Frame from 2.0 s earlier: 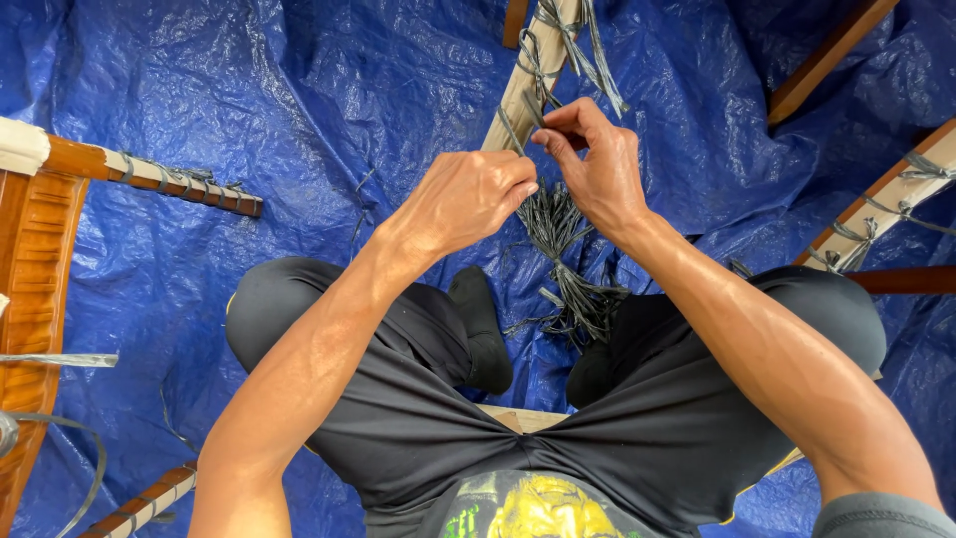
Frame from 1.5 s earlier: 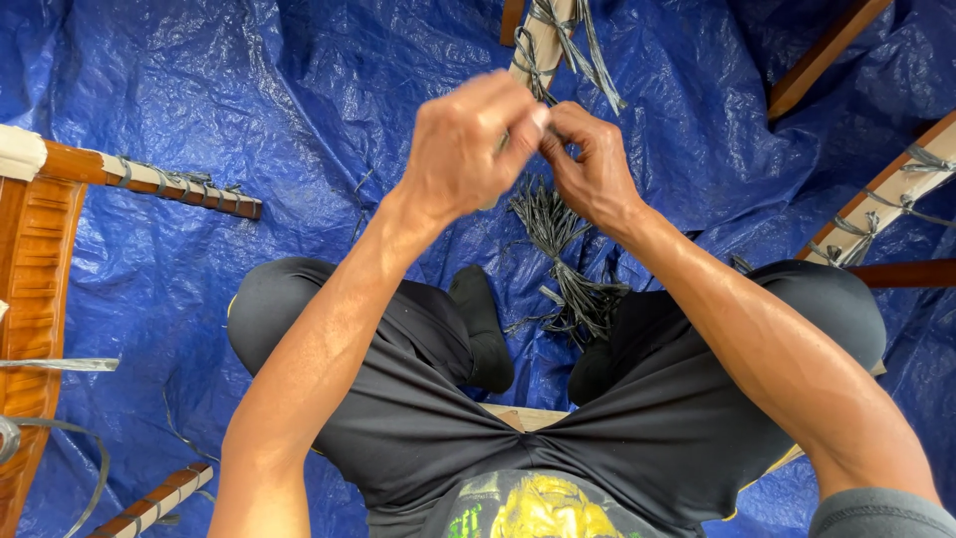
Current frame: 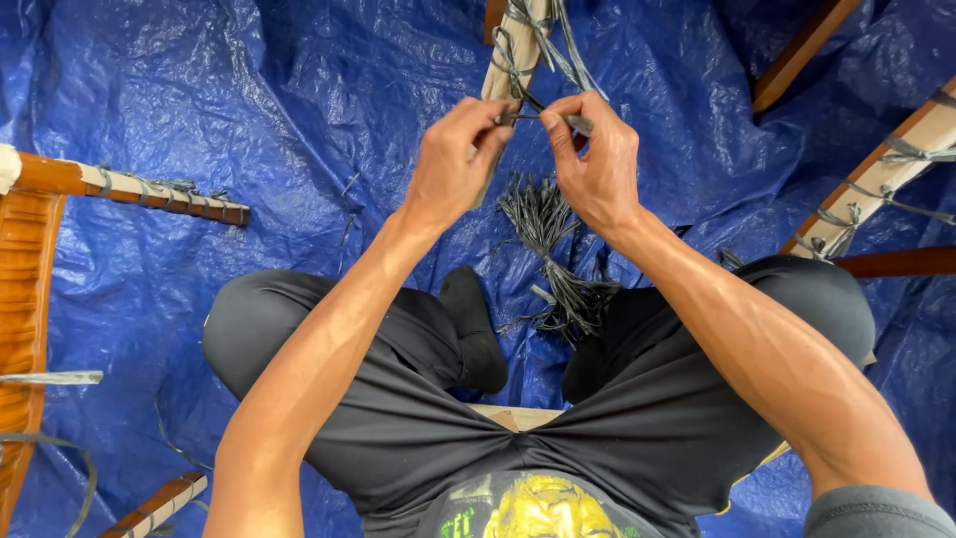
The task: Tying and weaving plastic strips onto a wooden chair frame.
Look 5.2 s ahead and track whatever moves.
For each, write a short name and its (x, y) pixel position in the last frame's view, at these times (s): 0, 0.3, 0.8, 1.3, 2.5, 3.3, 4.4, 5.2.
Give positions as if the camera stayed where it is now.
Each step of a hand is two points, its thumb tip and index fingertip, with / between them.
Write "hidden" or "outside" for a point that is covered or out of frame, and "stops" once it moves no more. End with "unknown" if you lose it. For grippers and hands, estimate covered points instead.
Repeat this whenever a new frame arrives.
bundle of gray plastic strips: (550, 265) (550, 265) (550, 265) (550, 265) (550, 265) (550, 265) (567, 243) (561, 276)
gray plastic strip: (526, 117) (524, 113) (491, 107) (510, 121) (517, 113) (520, 104) stops
left hand: (509, 120)/(506, 107) (512, 121)/(511, 109) (474, 93)/(469, 96) (514, 120)/(500, 115) (510, 97)/(505, 100) (482, 63)/(479, 63) (471, 227)/(456, 224) (474, 257)/(473, 239)
right hand: (549, 116)/(559, 121) (529, 118)/(534, 105) (521, 112)/(516, 111) (509, 110)/(509, 98) (520, 114)/(526, 108) (544, 177)/(570, 157) (592, 255)/(575, 231) (573, 271)/(561, 245)

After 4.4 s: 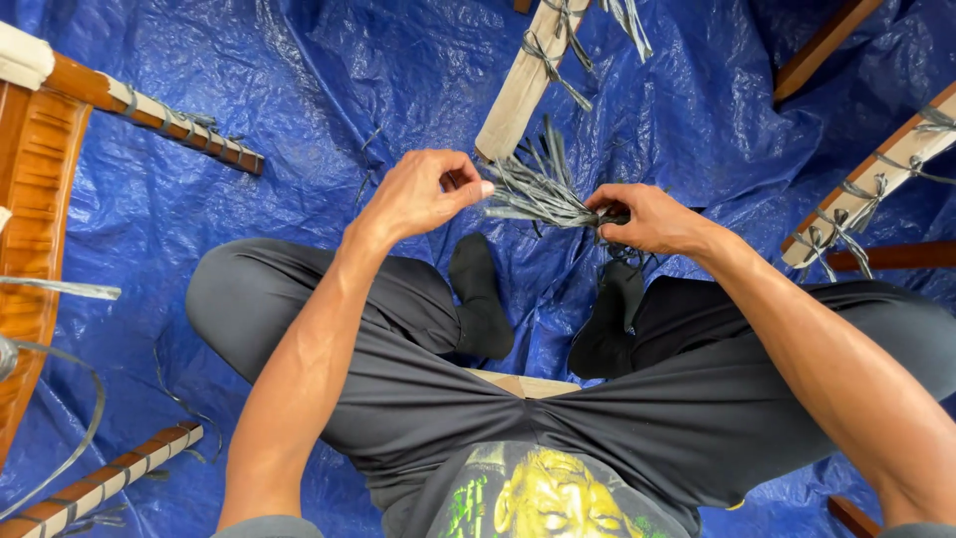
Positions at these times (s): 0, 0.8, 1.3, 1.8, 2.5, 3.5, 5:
bundle of gray plastic strips: (583, 214) (574, 237) (574, 230) (574, 234) (575, 216) (600, 219) (600, 219)
gray plastic strip: hidden hidden hidden hidden (462, 91) (529, 95) (538, 105)
left hand: (487, 190)/(471, 188) (489, 221)/(488, 204) (512, 221)/(510, 194) (537, 240)/(537, 225) (419, 69)/(402, 64) (527, 81)/(550, 64) (517, 132)/(508, 138)
right hand: (603, 232)/(587, 208) (583, 246)/(573, 220) (581, 247)/(570, 219) (578, 247)/(567, 222) (586, 222)/(576, 202) (550, 131)/(546, 126) (570, 110)/(568, 106)

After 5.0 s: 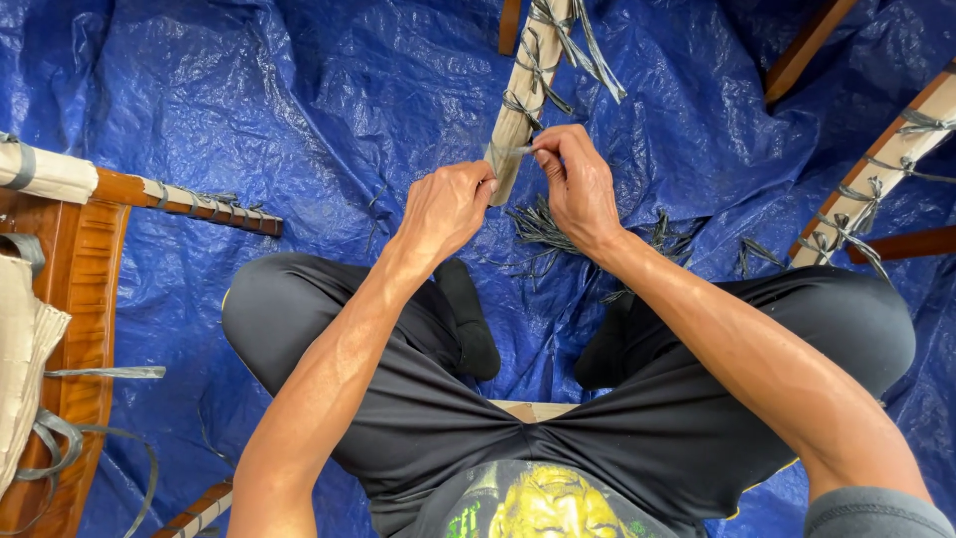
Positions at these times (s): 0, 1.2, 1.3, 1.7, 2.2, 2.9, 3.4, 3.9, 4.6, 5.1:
gray plastic strip: (508, 152) (525, 165) (527, 166) (521, 150) (522, 153) (531, 152) (514, 139) (527, 148) (497, 140) (522, 153)
left hand: (492, 179)/(485, 185) (515, 149)/(501, 166) (519, 149)/(517, 172) (493, 139)/(499, 145) (509, 154)/(511, 145) (513, 134)/(519, 146) (473, 110)/(484, 121) (515, 148)/(513, 138) (470, 121)/(474, 121) (506, 157)/(504, 148)
right hand: (537, 153)/(536, 150) (527, 168)/(529, 160) (528, 167)/(529, 157) (546, 151)/(551, 150) (534, 152)/(544, 149) (531, 156)/(544, 153) (561, 153)/(572, 159) (529, 147)/(540, 148) (525, 152)/(521, 145) (520, 140)/(520, 138)

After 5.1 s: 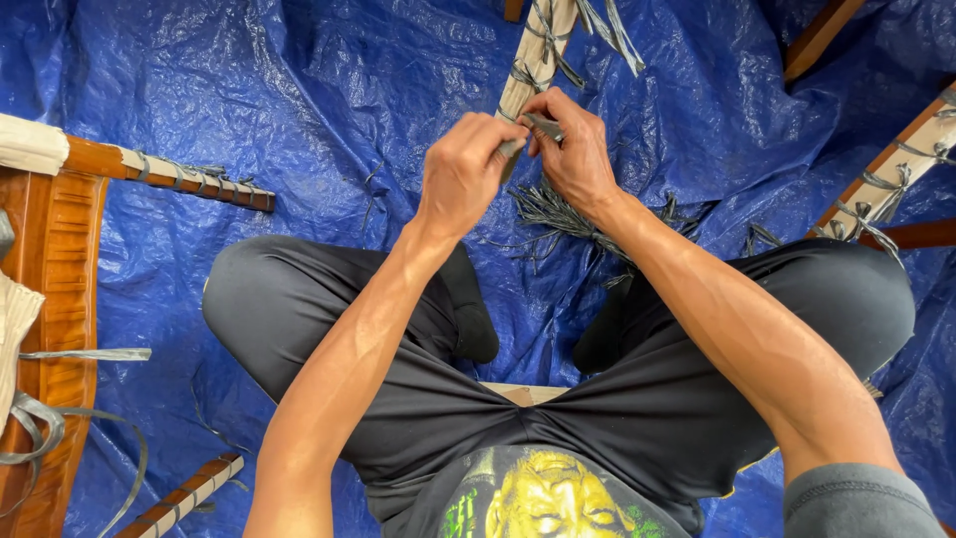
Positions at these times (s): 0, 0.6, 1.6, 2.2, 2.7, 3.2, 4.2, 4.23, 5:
bundle of gray plastic strips: (595, 229) (595, 229) (595, 229) (595, 229) (596, 228) (579, 227) (601, 203) (601, 203) (635, 228)
gray plastic strip: (529, 131) (518, 111) (529, 119) (511, 112) (520, 110) stops
gray plastic strip: hidden hidden hidden hidden hidden hidden (503, 162) (504, 159) (457, 156)
left hand: (513, 136)/(511, 126) (507, 102)/(510, 97) (522, 105)/(510, 112) (496, 98)/(491, 104) (479, 90)/(477, 90) (467, 134)/(467, 127) (503, 178)/(506, 171) (500, 174)/(503, 168) (397, 99)/(409, 111)
right hand: (527, 117)/(527, 115) (523, 117)/(521, 118) (532, 124)/(539, 112) (537, 135)/(546, 133) (568, 238)/(596, 204) (582, 237)/(576, 220) (606, 224)/(610, 199) (606, 224)/(610, 200) (640, 240)/(637, 211)

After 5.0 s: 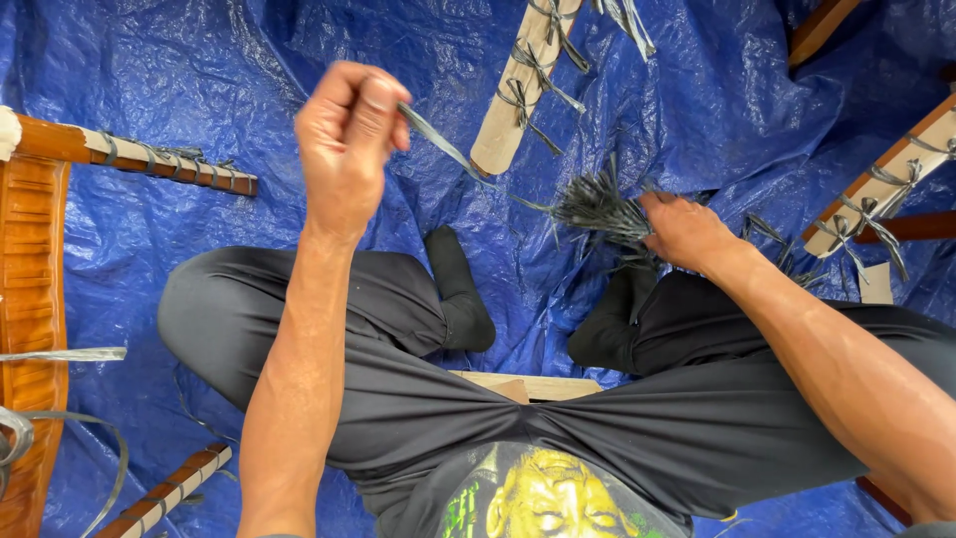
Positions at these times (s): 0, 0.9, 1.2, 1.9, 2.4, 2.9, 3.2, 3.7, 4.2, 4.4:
gray plastic strip: (456, 154) (535, 148) (490, 94) (478, 120) (513, 151) (533, 158) (516, 142) (525, 150) (513, 125) (513, 131)
left hand: (389, 90)/(403, 102) (491, 111)/(506, 125) (489, 99)/(504, 100) (466, 113)/(471, 122) (503, 162)/(499, 155) (528, 153)/(532, 143) (497, 142)/(505, 132) (521, 127)/(513, 147) (475, 98)/(479, 110) (469, 94)/(473, 102)
right hand: (643, 236)/(642, 204) (535, 143)/(526, 154) (533, 148)/(533, 165) (556, 154)/(541, 148) (529, 146)/(524, 132) (521, 158)/(520, 144) (519, 152)/(523, 152) (526, 157)/(532, 147) (551, 142)/(560, 148) (557, 141)/(565, 146)

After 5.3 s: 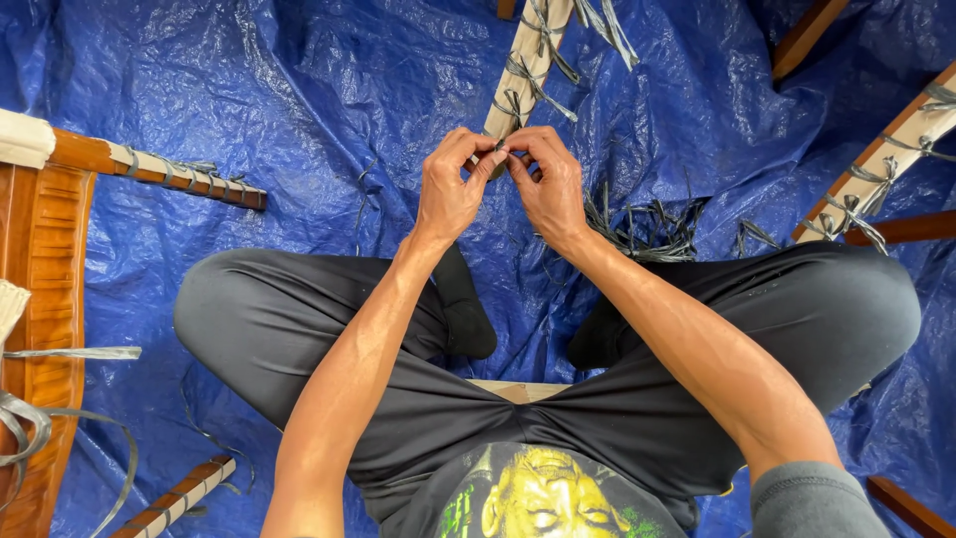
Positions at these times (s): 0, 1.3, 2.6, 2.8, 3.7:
left hand: (504, 152)/(498, 146) (498, 148)/(502, 134) (479, 118)/(480, 126) (479, 112)/(478, 114) (485, 125)/(471, 97)
right hand: (507, 155)/(507, 145) (510, 154)/(510, 144) (522, 154)/(529, 152) (534, 164)/(543, 158) (614, 259)/(649, 211)

